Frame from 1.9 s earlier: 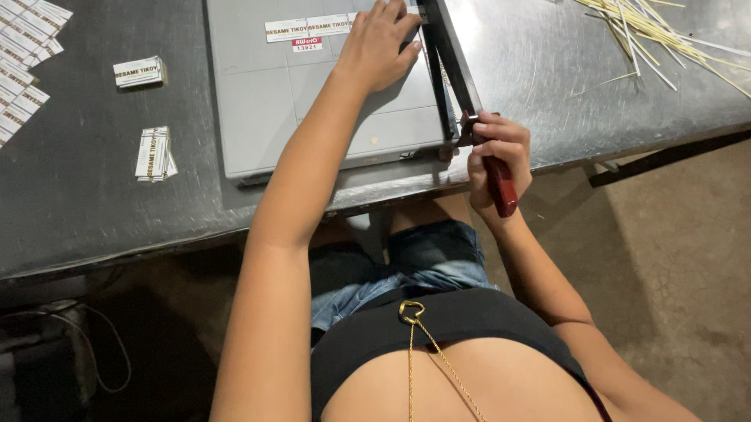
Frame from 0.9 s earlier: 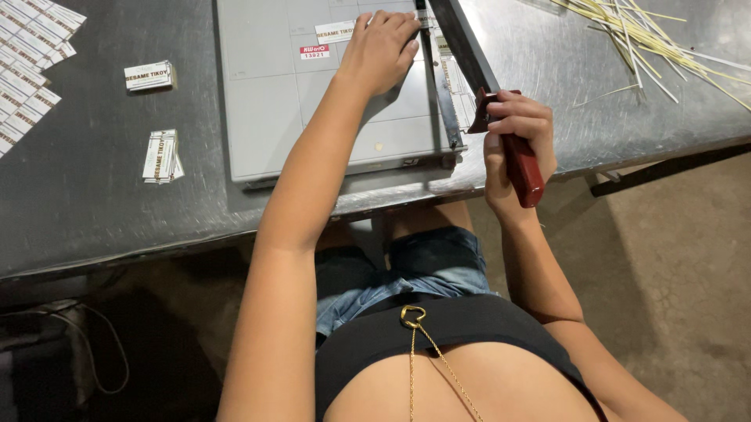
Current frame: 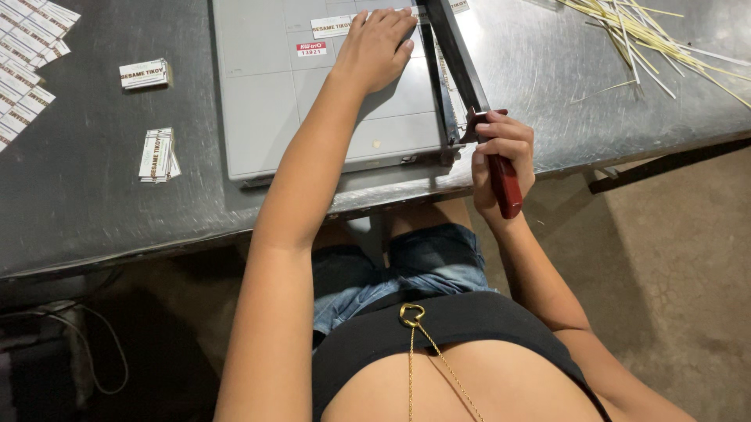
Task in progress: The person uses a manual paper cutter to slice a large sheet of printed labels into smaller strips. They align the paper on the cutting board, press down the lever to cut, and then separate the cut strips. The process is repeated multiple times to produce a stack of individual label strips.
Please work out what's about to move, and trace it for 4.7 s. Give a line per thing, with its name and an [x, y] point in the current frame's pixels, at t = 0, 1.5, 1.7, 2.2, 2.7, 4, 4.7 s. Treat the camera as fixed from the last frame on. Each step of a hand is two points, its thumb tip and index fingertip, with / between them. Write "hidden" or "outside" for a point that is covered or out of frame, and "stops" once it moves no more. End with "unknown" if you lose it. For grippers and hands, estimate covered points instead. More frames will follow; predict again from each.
paper cutter blade arm with red handle: [479, 111] [487, 89] [483, 90] [481, 105] [480, 106] [480, 108] [492, 85]
strip of printed labels: [366, 22] [392, 15] [391, 14] [387, 15] [387, 15] [383, 16] [402, 16]
right hand: [475, 148]/[484, 147] [489, 126]/[492, 123] [487, 126]/[489, 124] [479, 142]/[484, 142] [479, 144]/[483, 144] [482, 139]/[483, 138] [493, 121]/[495, 118]

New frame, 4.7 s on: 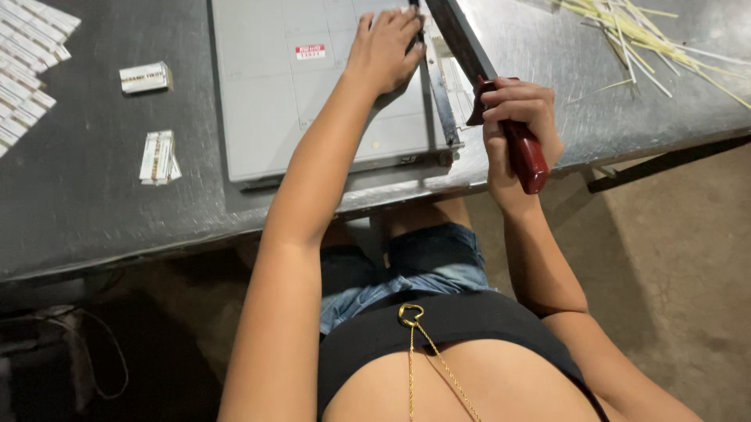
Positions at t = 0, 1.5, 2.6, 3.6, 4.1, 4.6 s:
paper cutter blade arm with red handle: [489, 84] [479, 108] [468, 122] stops
left hand: [420, 48]/[418, 17] [412, 50]/[413, 21] [409, 52]/[411, 29] [392, 52]/[391, 31] stops
right hand: [491, 119]/[492, 116] [481, 145]/[479, 142] [495, 158]/[506, 133] [461, 68]/[439, 49] [434, 53]/[434, 20] unknown

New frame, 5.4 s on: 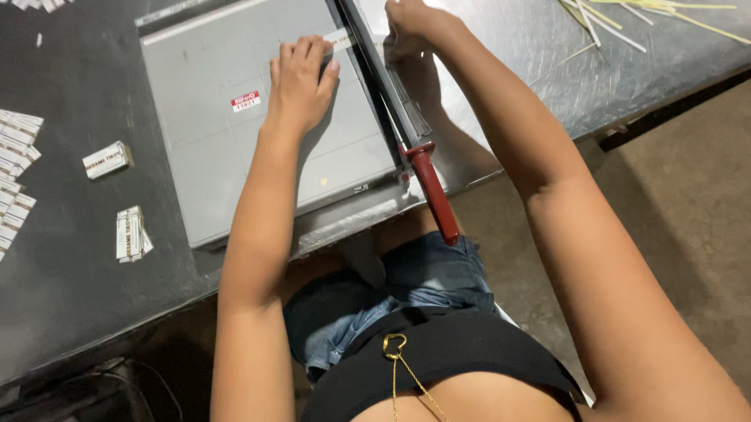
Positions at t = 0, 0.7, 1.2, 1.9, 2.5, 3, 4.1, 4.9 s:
small stack of cut labels: [391, 45] [387, 42] [390, 43] [376, 24] [346, 31] [332, 51] [327, 52] [329, 46]
left hand: [335, 68]/[329, 49] [334, 68]/[329, 50] [333, 68]/[326, 49] [340, 62]/[320, 52] [337, 49]/[322, 19] [322, 58]/[324, 38] [319, 60]/[320, 44] [327, 53]/[329, 35]
right hand: [390, 61]/[396, 31] [390, 59]/[397, 26] [392, 59]/[400, 31] [380, 26]/[378, 18] [360, 41]/[352, 24] unknown

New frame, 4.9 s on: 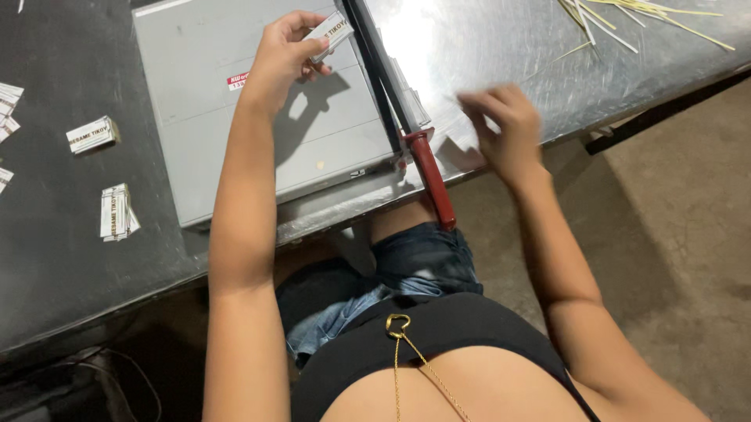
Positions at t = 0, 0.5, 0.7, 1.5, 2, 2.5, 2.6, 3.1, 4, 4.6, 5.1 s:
small stack of cut labels: [329, 33] [317, 30] [315, 26] [318, 26] [360, 53] [343, 17] [327, 11] [323, 25] [339, 28] [329, 23] [332, 19]
loose bunch of cut labels: [418, 108] [447, 127] [454, 126] [449, 107] [447, 60] hidden hidden hidden hidden hidden hidden
left hand: [326, 40]/[328, 23] [313, 31]/[310, 21] [310, 31]/[307, 15] [314, 32]/[311, 18] [345, 43]/[364, 38] [326, 20]/[338, 9] [315, 12]/outside [313, 18]/[317, 11] [325, 26]/[331, 21] [318, 16]/[323, 8] [323, 19]/[326, 9]
right hand: [469, 113]/[459, 100] [469, 185]/[455, 149] [497, 153]/[479, 136] [464, 144]/[449, 108] [472, 71]/[454, 61] [390, 17]/outside [383, 42]/outside [467, 181]/[457, 137] [392, 1]/outside [481, 167]/[476, 142] unknown

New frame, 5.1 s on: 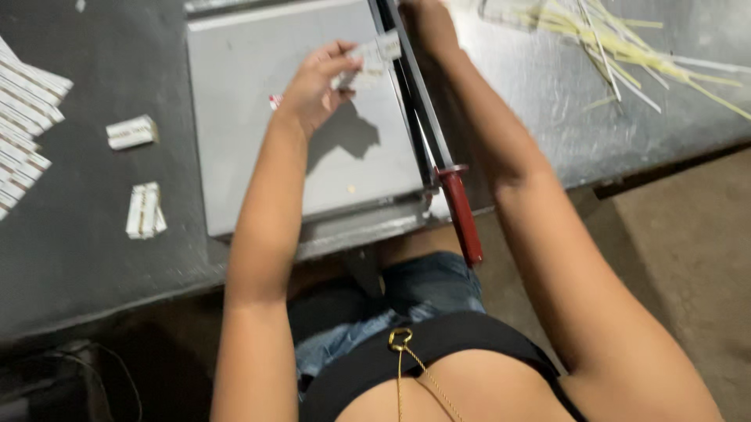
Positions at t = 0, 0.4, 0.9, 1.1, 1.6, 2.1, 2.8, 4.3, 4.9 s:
small stack of cut labels: [367, 60] [379, 68] [382, 69] [371, 67] [379, 53] [367, 74] [380, 75] hidden hidden
left hand: [360, 59]/[363, 51] [371, 63]/[374, 56] [367, 46]/[379, 58] [355, 26]/[373, 42] [371, 52]/[365, 35] [363, 87]/[352, 49] [371, 55]/[363, 67] unknown

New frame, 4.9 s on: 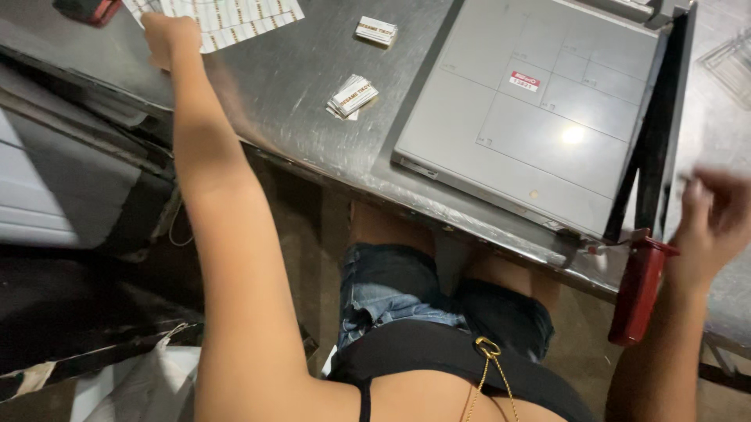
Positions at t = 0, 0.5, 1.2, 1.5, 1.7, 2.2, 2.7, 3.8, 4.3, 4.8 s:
paper cutter blade arm with red handle: [650, 217] [660, 220] [677, 231] [679, 231] [684, 234] outside outside outside outside outside
large sheet of printed labels: [223, 14] outside [515, 79] [532, 74] [535, 75] [535, 79] [570, 83] [573, 87] stops
left hand: [180, 18]/[155, 17] outside outside [495, 72]/[484, 11] [516, 103]/[513, 49] [511, 107]/[511, 54] [552, 110]/[552, 58] [558, 109]/[558, 60] [562, 122]/[563, 54] [560, 125]/[570, 53]
right hand: [695, 183]/[698, 176] [592, 289]/[656, 286] [624, 274]/[640, 274] [626, 272]/[641, 273] [635, 274]/[643, 271] outside outside [745, 235]/[733, 229] [733, 237]/[720, 230] [732, 238]/[719, 231]

